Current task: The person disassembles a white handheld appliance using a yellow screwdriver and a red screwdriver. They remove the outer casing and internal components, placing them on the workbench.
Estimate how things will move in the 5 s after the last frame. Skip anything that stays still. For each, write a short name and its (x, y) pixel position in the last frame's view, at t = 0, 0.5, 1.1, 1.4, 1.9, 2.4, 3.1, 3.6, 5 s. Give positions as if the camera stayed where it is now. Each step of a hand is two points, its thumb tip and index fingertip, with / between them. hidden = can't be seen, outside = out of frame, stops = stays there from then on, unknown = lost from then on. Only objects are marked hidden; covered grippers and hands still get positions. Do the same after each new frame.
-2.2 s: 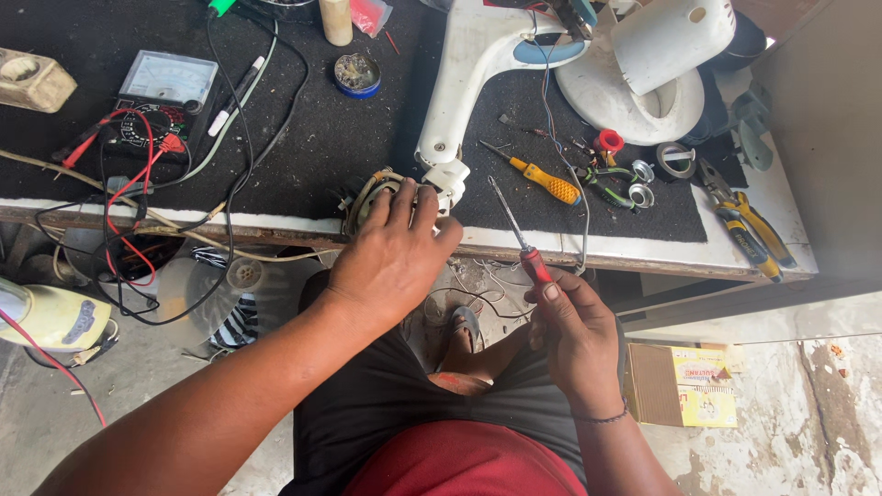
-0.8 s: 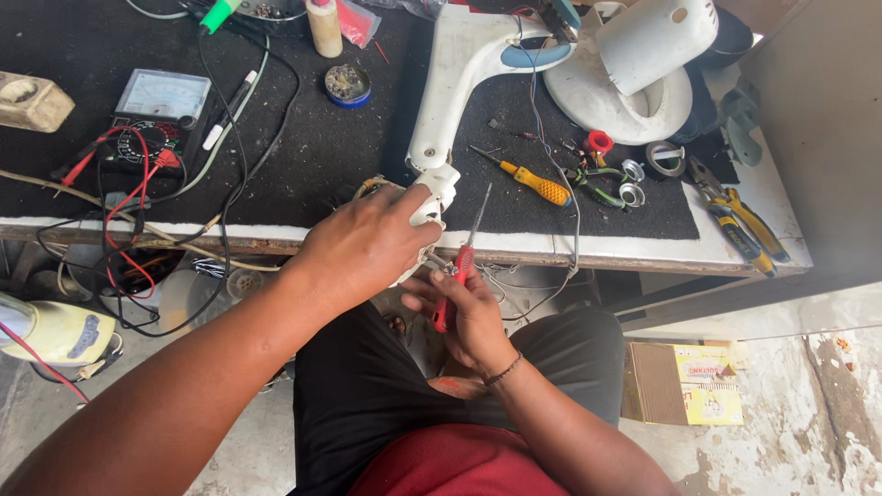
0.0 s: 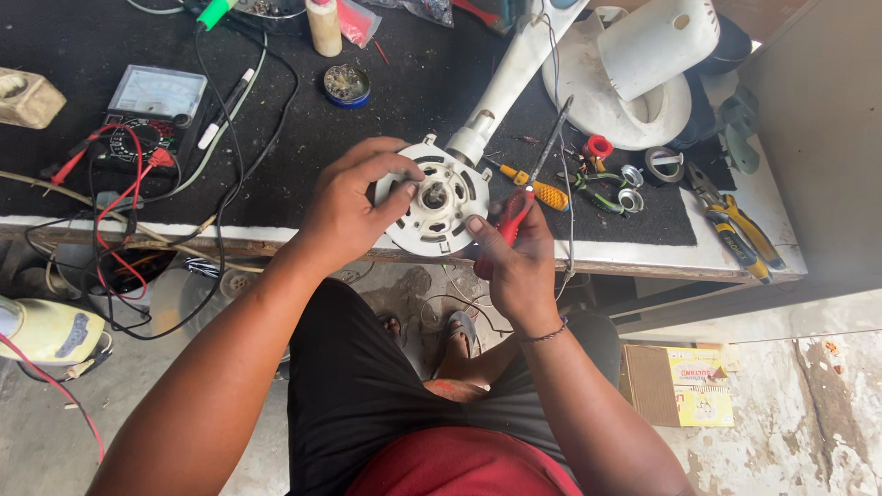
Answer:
red-handled screwdriver: (524, 200) (523, 200) (523, 203) (522, 201) (526, 201) (528, 200) (585, 186) (533, 136) (474, 135)
left hand: (409, 185)/(419, 171) (405, 189)/(407, 173) (406, 182)/(400, 176) (401, 178)/(397, 167) (351, 111)/(333, 124) (339, 117)/(334, 98) (415, 247)/(390, 160) (413, 250)/(387, 164) (419, 262)/(387, 164)
right hand: (472, 220)/(494, 207) (476, 220)/(494, 208) (472, 223)/(493, 211) (472, 220)/(492, 208) (476, 222)/(493, 213) (479, 222)/(498, 214) (593, 243)/(609, 209) (564, 119)/(631, 51) (465, 85)/(543, 114)

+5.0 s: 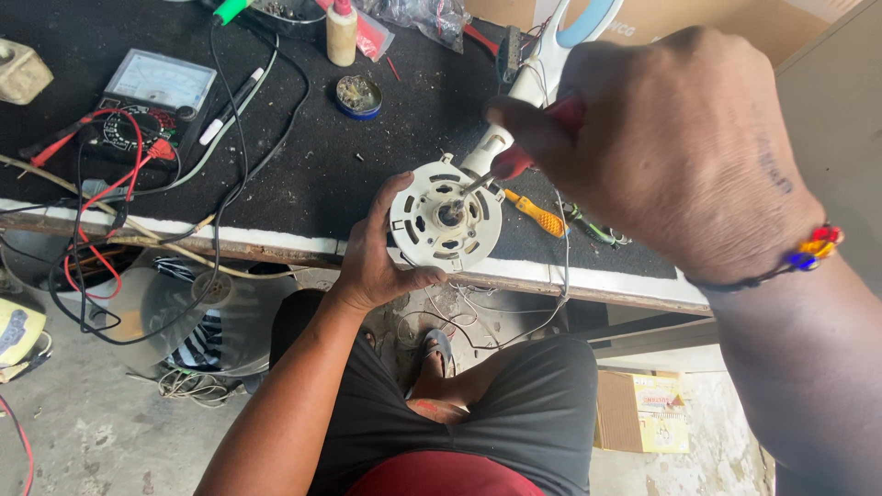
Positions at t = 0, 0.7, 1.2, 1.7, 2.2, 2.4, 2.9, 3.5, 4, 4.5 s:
red-handled screwdriver: (513, 161) (512, 150) (521, 148) (526, 139) (508, 141) (514, 133) (499, 140) (501, 139) (502, 139) (510, 119)
right hand: (509, 114)/(581, 149) (511, 121)/(571, 116) (499, 101)/(577, 117) (521, 83)/(613, 71) (513, 147)/(504, 131) (501, 80)/(574, 79) (509, 149)/(478, 144) (544, 133)/(503, 102) (499, 106)/(546, 76) (488, 138)/(494, 74)

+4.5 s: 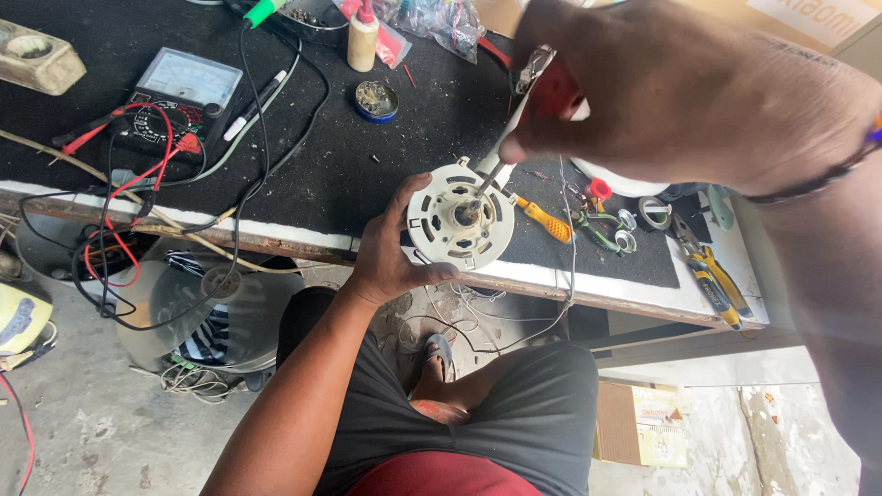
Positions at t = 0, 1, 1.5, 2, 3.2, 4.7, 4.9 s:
red-handled screwdriver: (531, 124) (538, 118) (530, 135) (532, 143) (530, 133) (542, 128) (535, 133)
right hand: (510, 141)/(517, 82) (511, 153)/(497, 107) (516, 139)/(527, 116) (530, 120)/(581, 114) (525, 147)/(516, 101) (521, 145)/(525, 124) (522, 150)/(517, 112)

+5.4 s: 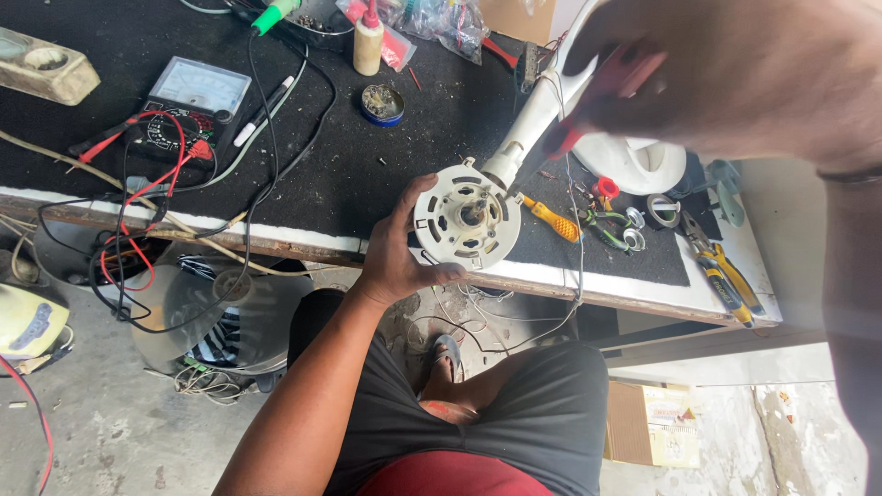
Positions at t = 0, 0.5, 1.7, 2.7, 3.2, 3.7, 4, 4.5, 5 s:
red-handled screwdriver: (576, 127) hidden hidden (635, 116) (517, 223) (511, 217) (491, 219) (519, 218) (522, 215)
right hand: (605, 101)/(585, 101) (496, 202)/(482, 190) (490, 173)/(493, 153) (699, 1)/(701, 34) (602, 157)/(596, 150) (601, 146)/(599, 140) (539, 207)/(514, 191) (478, 209)/(491, 162) (473, 215)/(515, 131)

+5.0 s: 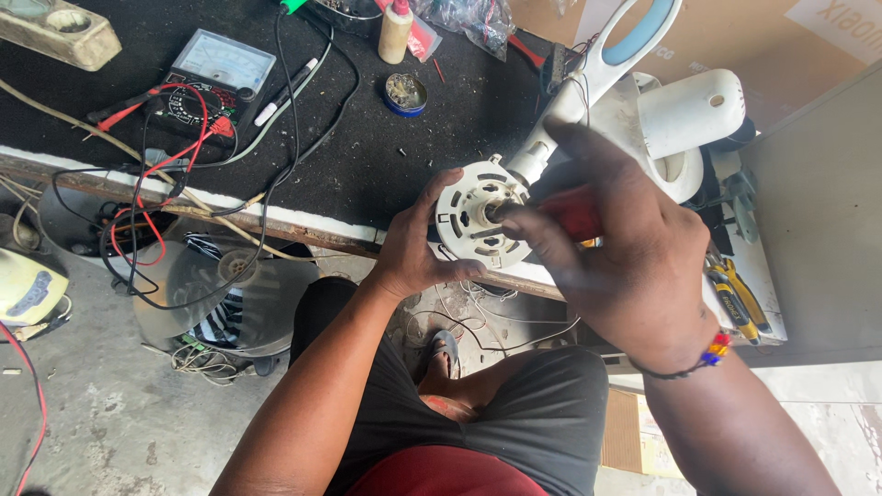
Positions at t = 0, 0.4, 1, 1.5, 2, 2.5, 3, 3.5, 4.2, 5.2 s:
white fan body with round motor head: (502, 182) (492, 181) (479, 192) (474, 189) (480, 188) (467, 192) (478, 189) (489, 182) (478, 183) (480, 187)
red-handled screwdriver: (558, 215) (512, 229) (520, 213) (516, 206) (512, 198) (522, 226) hidden hidden hidden (513, 213)
right hand: (505, 212)/(560, 128) (547, 209)/(514, 229) (506, 169)/(592, 180) (505, 206)/(541, 212) (495, 230)/(469, 169) (533, 219)/(521, 229) (570, 206)/(550, 226) (564, 198)/(517, 212) (565, 211)/(539, 241) (504, 227)/(524, 222)

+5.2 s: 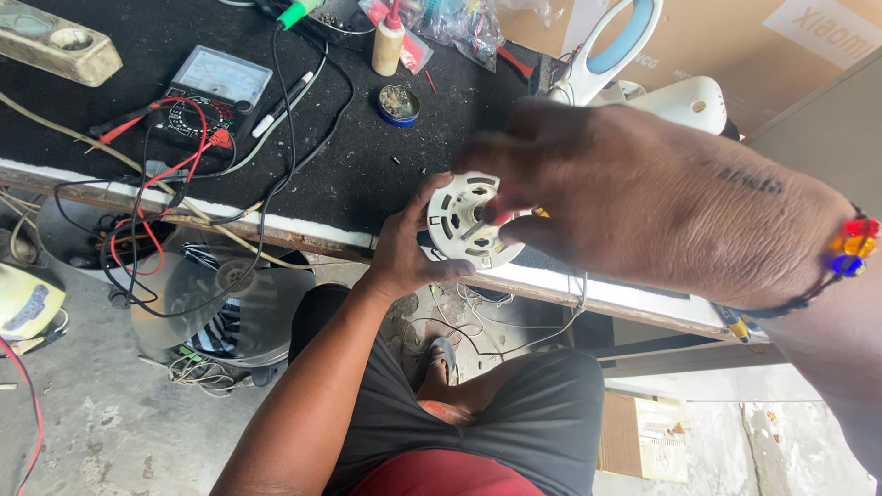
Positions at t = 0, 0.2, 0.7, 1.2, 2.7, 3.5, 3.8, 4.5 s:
white fan body with round motor head: (473, 192) (461, 192) (476, 187) (480, 187) (474, 188) (495, 186) stops
red-handled screwdriver: (502, 214) (510, 217) (499, 213) hidden (508, 202) (612, 197) hidden hidden
right hand: (493, 227)/(512, 221) (554, 203)/(534, 226) (598, 161)/(565, 179) (567, 187)/(532, 214) (571, 157)/(567, 192) (603, 119)/(608, 71) (472, 252)/(470, 232) (482, 247)/(488, 254)

